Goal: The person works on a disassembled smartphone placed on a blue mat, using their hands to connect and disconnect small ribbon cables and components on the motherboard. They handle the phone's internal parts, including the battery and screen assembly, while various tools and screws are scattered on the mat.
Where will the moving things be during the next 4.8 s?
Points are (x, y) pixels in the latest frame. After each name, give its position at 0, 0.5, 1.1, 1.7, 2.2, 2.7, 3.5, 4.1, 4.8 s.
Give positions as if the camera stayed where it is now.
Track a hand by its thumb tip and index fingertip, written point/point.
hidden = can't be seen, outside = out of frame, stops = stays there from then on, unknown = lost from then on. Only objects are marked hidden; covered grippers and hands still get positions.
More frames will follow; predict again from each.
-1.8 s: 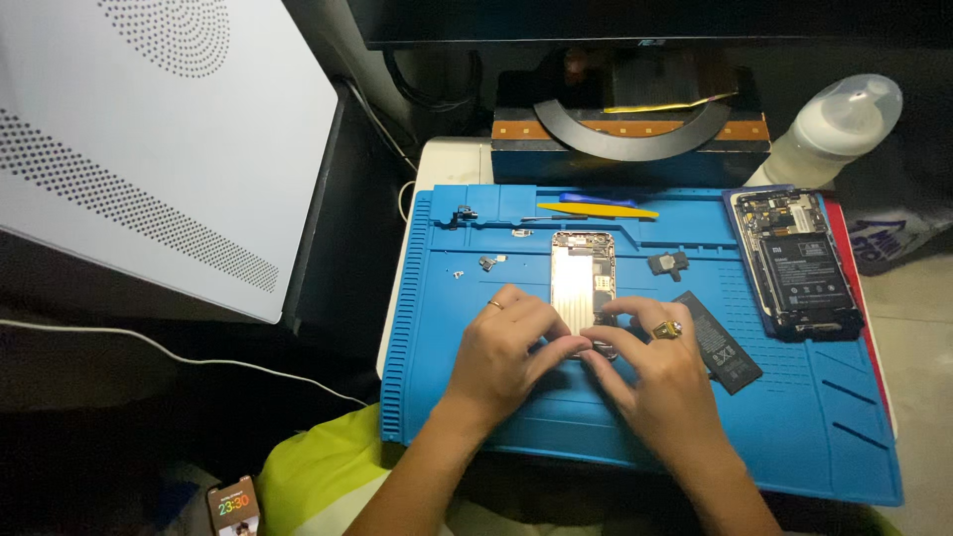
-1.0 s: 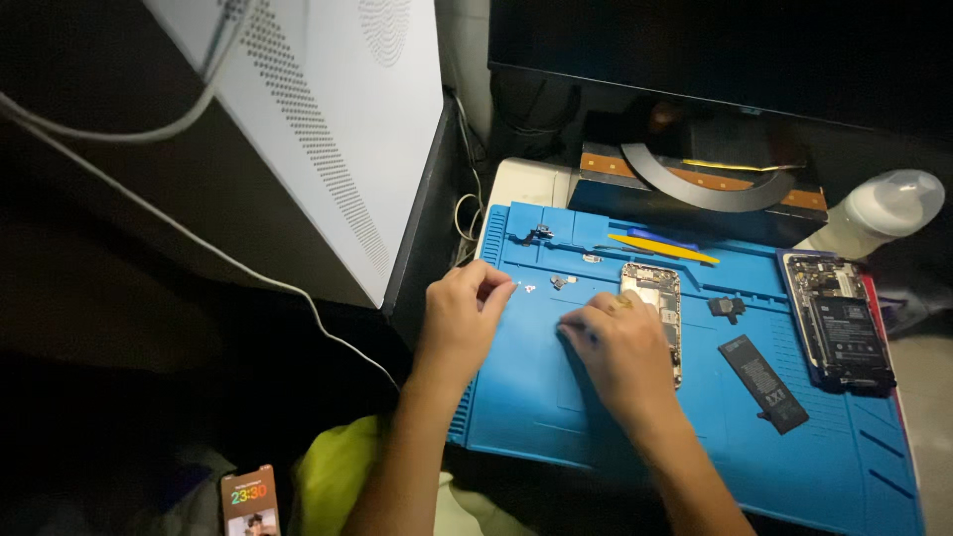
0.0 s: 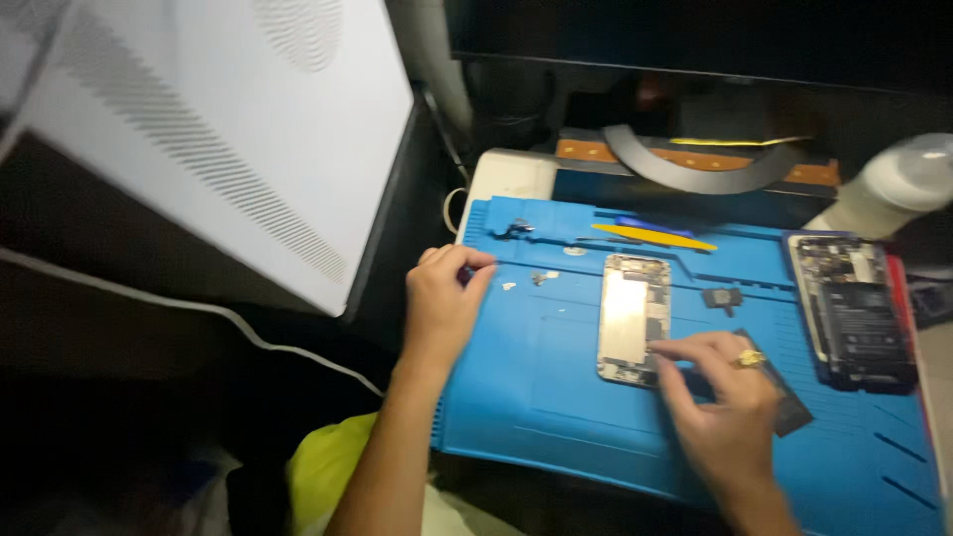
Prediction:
left hand: (490, 268)/(492, 264) (611, 350)/(614, 349) (624, 367)/(625, 366) (625, 369)/(624, 371) (621, 370)/(620, 372) (619, 372)/(621, 373) (650, 368)/(651, 360) (642, 364)/(640, 359) (624, 368)/(626, 365)
right hand: (659, 358)/(654, 345) (636, 368)/(642, 345) (635, 368)/(639, 365) (636, 369)/(641, 371) (633, 372)/(639, 371) (633, 371)/(637, 368) (652, 365)/(654, 367) (638, 373)/(648, 340) (667, 361)/(655, 346)

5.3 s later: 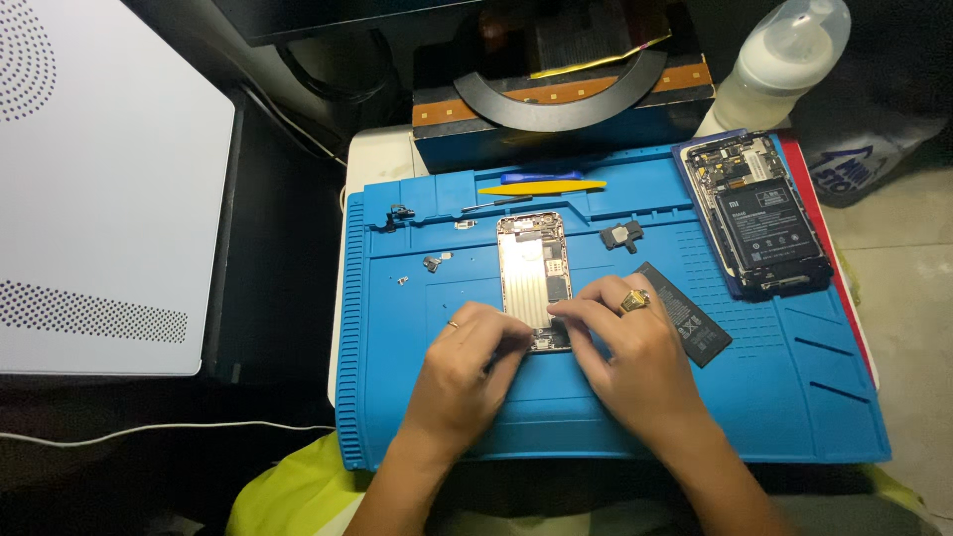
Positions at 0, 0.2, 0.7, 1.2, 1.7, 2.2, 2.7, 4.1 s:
left hand: (525, 342)/(525, 341) (526, 343)/(527, 340) (530, 344)/(528, 344) (535, 348)/(540, 341) (530, 347)/(542, 336) (533, 346)/(538, 341) (547, 345)/(533, 341) (516, 341)/(505, 334)
right hand: (569, 321)/(554, 306) (570, 320)/(554, 307) (568, 318)/(554, 307) (570, 320)/(554, 308) (569, 321)/(552, 309) (570, 320)/(553, 310) (567, 320)/(554, 310) (550, 336)/(542, 316)

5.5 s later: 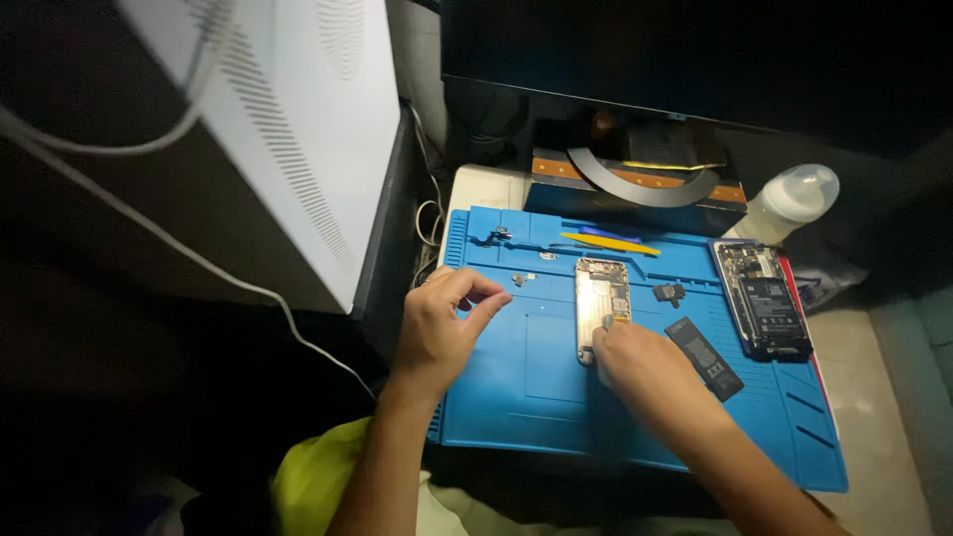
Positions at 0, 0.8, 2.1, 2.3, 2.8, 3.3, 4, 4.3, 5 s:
gold phone chassis with empty battery bay: (603, 310) (603, 310) (602, 306) (601, 306) (599, 305) (615, 275) (641, 181) (652, 178) (656, 179)
left hand: (510, 296)/(501, 297) (503, 294)/(498, 296) (502, 289)/(503, 291) (508, 298)/(508, 297) (508, 301)/(510, 297) (505, 299)/(507, 297) (512, 298)/(513, 296) (512, 301)/(514, 297) (575, 365)/(585, 355)
right hand: (615, 357)/(614, 356) (606, 355)/(616, 343) (580, 319)/(618, 292) (575, 338)/(633, 294) (568, 353)/(633, 285) (604, 322)/(638, 255) (631, 215)/(651, 158) (651, 217)/(679, 150) (728, 323)/(791, 286)

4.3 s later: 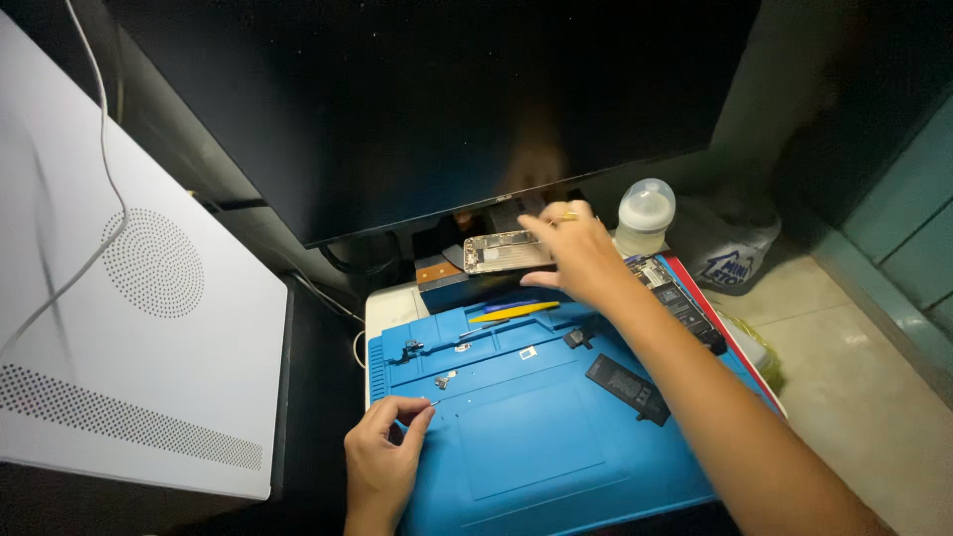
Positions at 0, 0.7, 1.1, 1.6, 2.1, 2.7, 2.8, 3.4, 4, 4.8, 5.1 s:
opened black phone with battery installed: (676, 305) (659, 310) (659, 313) (571, 411) (552, 429) (538, 423) (538, 423) (547, 428) stops
left hand: (429, 413)/(431, 408) (517, 446)/(521, 433) (516, 427)/(518, 416) (460, 417)/(456, 421) (461, 411)/(464, 402) (506, 398)/(509, 390) (504, 398)/(506, 390) (481, 403)/(478, 398) (481, 408)/(491, 401) (483, 405)/(483, 401) (479, 405)/(482, 403)
right hand: (528, 281)/(522, 220) (647, 341)/(683, 285) (651, 343)/(688, 289) (605, 460)/(577, 390) (580, 464)/(545, 407) (514, 403)/(512, 397) (514, 402)/(513, 400) (511, 480)/(502, 402) stops

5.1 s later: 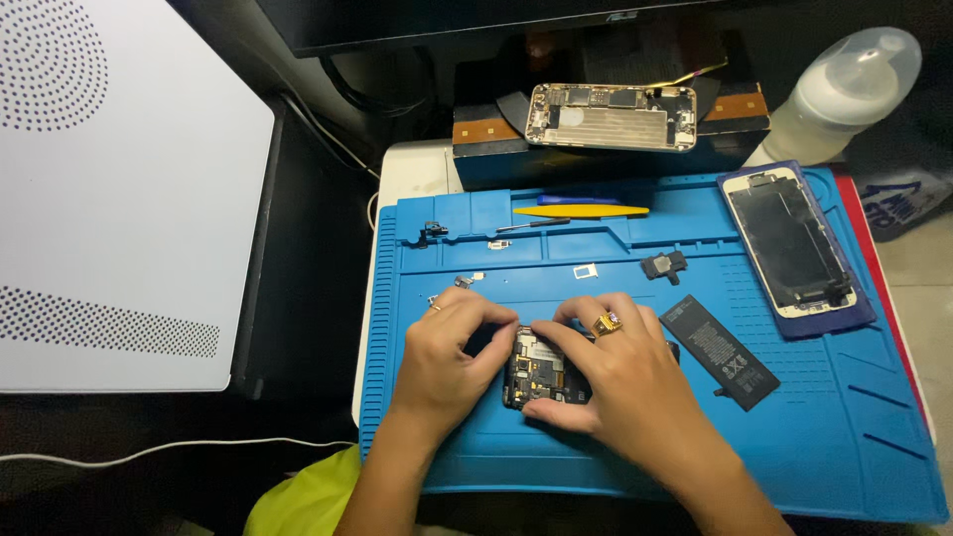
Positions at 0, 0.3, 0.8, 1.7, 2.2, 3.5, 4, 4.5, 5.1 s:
left hand: (509, 325)/(513, 324) (512, 328)/(512, 325) (507, 335)/(514, 331) (516, 334)/(511, 331) (518, 331)/(513, 329) (514, 327)/(510, 320) (535, 346)/(530, 341) (463, 312)/(459, 308) (476, 306)/(475, 299)
right hand: (528, 414)/(536, 327) (529, 413)/(535, 327) (528, 413)/(535, 325) (526, 414)/(536, 327) (527, 411)/(536, 326) (527, 412)/(536, 325) (545, 354)/(551, 348) (538, 292)/(536, 287) (515, 313)/(512, 298)

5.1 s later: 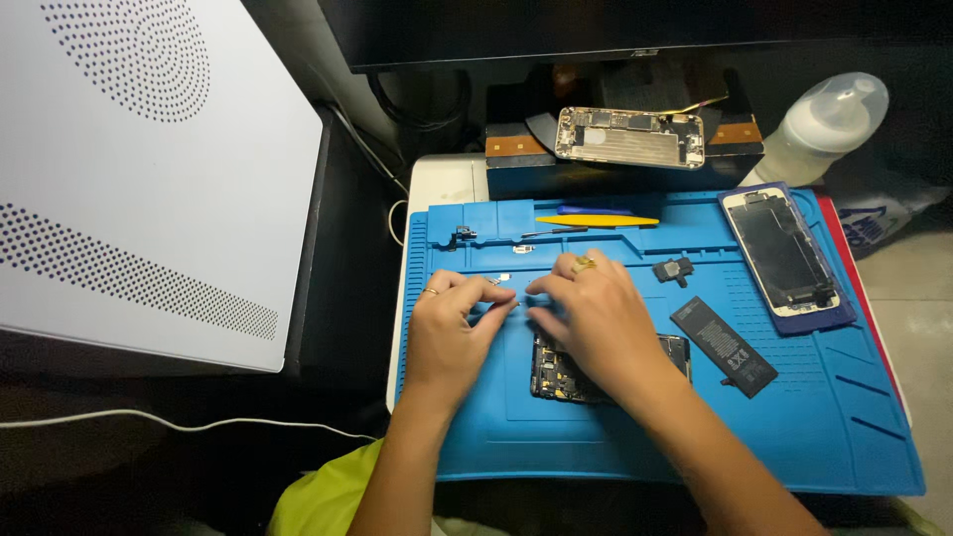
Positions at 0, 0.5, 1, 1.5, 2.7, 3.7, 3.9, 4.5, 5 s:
left hand: (507, 304)/(507, 297) (494, 295)/(494, 290) (489, 292)/(488, 289) (487, 296)/(487, 292) (529, 338)/(532, 325) (532, 369)/(535, 353) (531, 367)/(534, 355) (537, 369)/(542, 359) (536, 370)/(543, 366)
right hand: (539, 313)/(536, 299) (538, 280)/(538, 275) (560, 281)/(555, 280) (521, 307)/(523, 308) (569, 410)/(574, 325) stops

